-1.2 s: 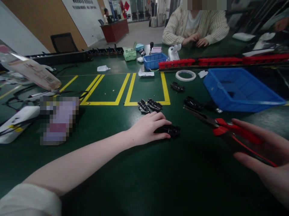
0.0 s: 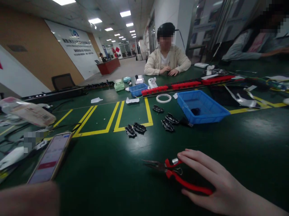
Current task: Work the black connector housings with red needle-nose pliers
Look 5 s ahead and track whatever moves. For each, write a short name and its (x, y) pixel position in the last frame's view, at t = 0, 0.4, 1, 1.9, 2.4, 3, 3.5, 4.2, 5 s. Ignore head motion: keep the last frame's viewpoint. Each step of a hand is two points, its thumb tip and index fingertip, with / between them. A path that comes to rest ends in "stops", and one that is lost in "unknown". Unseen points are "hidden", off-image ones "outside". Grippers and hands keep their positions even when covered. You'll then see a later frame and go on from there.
red-handled needle-nose pliers: (168, 169) (167, 161) (168, 158) (167, 150) (162, 145) (165, 149) (174, 157) (169, 166) (169, 163)
black connector housing: (131, 131) (131, 131) (131, 131) (131, 154) (134, 163) (135, 165) (132, 163) (132, 169) (133, 166)
right hand: (189, 184)/(180, 157) (185, 174)/(178, 152) (184, 173)/(178, 151) (178, 164)/(175, 141) (168, 157)/(167, 137) (168, 157)/(168, 143) (177, 165)/(174, 148) (174, 175)/(169, 155) (173, 171)/(169, 153)

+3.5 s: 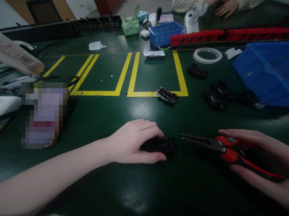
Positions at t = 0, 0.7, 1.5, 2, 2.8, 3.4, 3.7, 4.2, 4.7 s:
red-handled needle-nose pliers: (222, 148) (215, 158) (221, 158) (228, 167) (219, 160) (220, 158) (215, 163) (212, 165) (210, 170)
black connector housing: (159, 145) (159, 152) (169, 156) (164, 154) (164, 143) (165, 151) (164, 155) stops
left hand: (168, 158)/(162, 143) (168, 169)/(163, 148) (162, 156)/(162, 144) (165, 165)/(170, 147) (166, 151)/(170, 136) (172, 165)/(167, 143) (174, 175)/(161, 149) (170, 175)/(159, 150) (169, 172)/(158, 149)
right hand: (228, 160)/(225, 135) (224, 172)/(220, 146) (225, 168)/(225, 144) (236, 175)/(240, 150) (228, 170)/(225, 145) (227, 169)/(225, 144) (223, 176)/(216, 148) (223, 178)/(214, 150) (222, 180)/(214, 155)

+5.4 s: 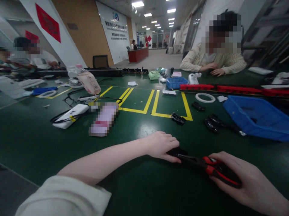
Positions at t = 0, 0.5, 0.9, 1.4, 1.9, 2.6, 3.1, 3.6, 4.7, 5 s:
left hand: (180, 165)/(174, 149) (181, 163)/(171, 148) (181, 163)/(172, 149) (180, 163)/(172, 149) (180, 163)/(174, 149) (180, 164)/(174, 149) (180, 166)/(178, 149) (182, 167)/(189, 148) (179, 166)/(184, 146) (178, 165)/(184, 148)
right hand: (215, 177)/(209, 159) (211, 172)/(206, 156) (213, 171)/(208, 156) (214, 172)/(209, 156) (213, 171)/(208, 157) (214, 172)/(209, 157) (213, 175)/(209, 157) (215, 176)/(211, 157) (215, 172)/(208, 157) (219, 173)/(209, 157)

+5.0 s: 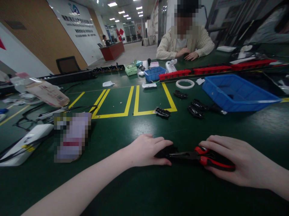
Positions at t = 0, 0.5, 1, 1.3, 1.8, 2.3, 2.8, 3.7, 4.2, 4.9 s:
red-handled needle-nose pliers: (200, 155) (200, 154) (202, 151) (201, 151) (199, 155) (200, 156) (199, 156) (200, 156) (200, 155) (218, 112)
right hand: (210, 162)/(198, 147) (209, 161)/(199, 145) (209, 160)/(201, 144) (209, 157)/(200, 143) (206, 162)/(198, 147) (208, 166)/(200, 146) (208, 163)/(201, 147) (210, 163)/(201, 145) (208, 162)/(199, 144) (218, 114)/(216, 109)

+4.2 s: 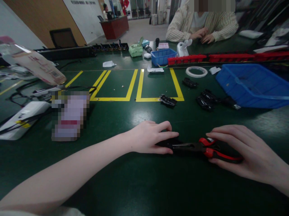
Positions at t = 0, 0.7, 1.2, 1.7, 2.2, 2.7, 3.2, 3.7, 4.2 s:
red-handled needle-nose pliers: (205, 148) (239, 104) (220, 81) (204, 134) (201, 136) (196, 134) stops
black connector housing: (168, 143) (170, 142) (173, 140) (171, 139) (169, 139) (172, 140) stops
left hand: (172, 153)/(178, 134) (170, 150)/(178, 134) (164, 140)/(178, 132) (166, 139)/(179, 126) (174, 158)/(178, 127) (181, 157)/(177, 129) (182, 157)/(176, 128) (178, 156)/(177, 126) (179, 157)/(176, 127)
right hand: (212, 155)/(206, 137) (239, 105)/(235, 101) (202, 93)/(203, 83) (204, 131)/(195, 125) (199, 144)/(196, 129) (197, 127)/(195, 127) (198, 126)/(195, 128) stops

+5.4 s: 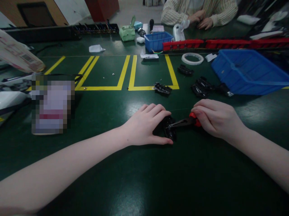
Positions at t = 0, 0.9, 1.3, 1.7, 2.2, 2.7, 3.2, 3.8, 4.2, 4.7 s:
red-handled needle-nose pliers: (193, 120) (192, 120) (191, 121) (195, 122) (191, 125) (195, 125) (193, 126) (195, 130) (196, 128) (199, 126)
black connector housing: (168, 128) (168, 128) (168, 128) (168, 129) (166, 130) (166, 132) (165, 136) stops
left hand: (172, 144)/(171, 115) (172, 144)/(172, 114) (172, 144)/(171, 114) (174, 152)/(166, 118) (176, 149)/(162, 119) (177, 150)/(174, 118) (172, 147)/(170, 128) (169, 143)/(170, 129) (169, 143)/(168, 130) (173, 151)/(172, 127)
right hand: (194, 111)/(193, 116) (194, 112)/(191, 117) (192, 113)/(189, 118) (194, 115)/(196, 116) (191, 120)/(200, 126) (193, 116)/(197, 121) (192, 120)/(197, 121) (193, 121)/(197, 126) (196, 121)/(198, 122) (200, 117)/(199, 122)

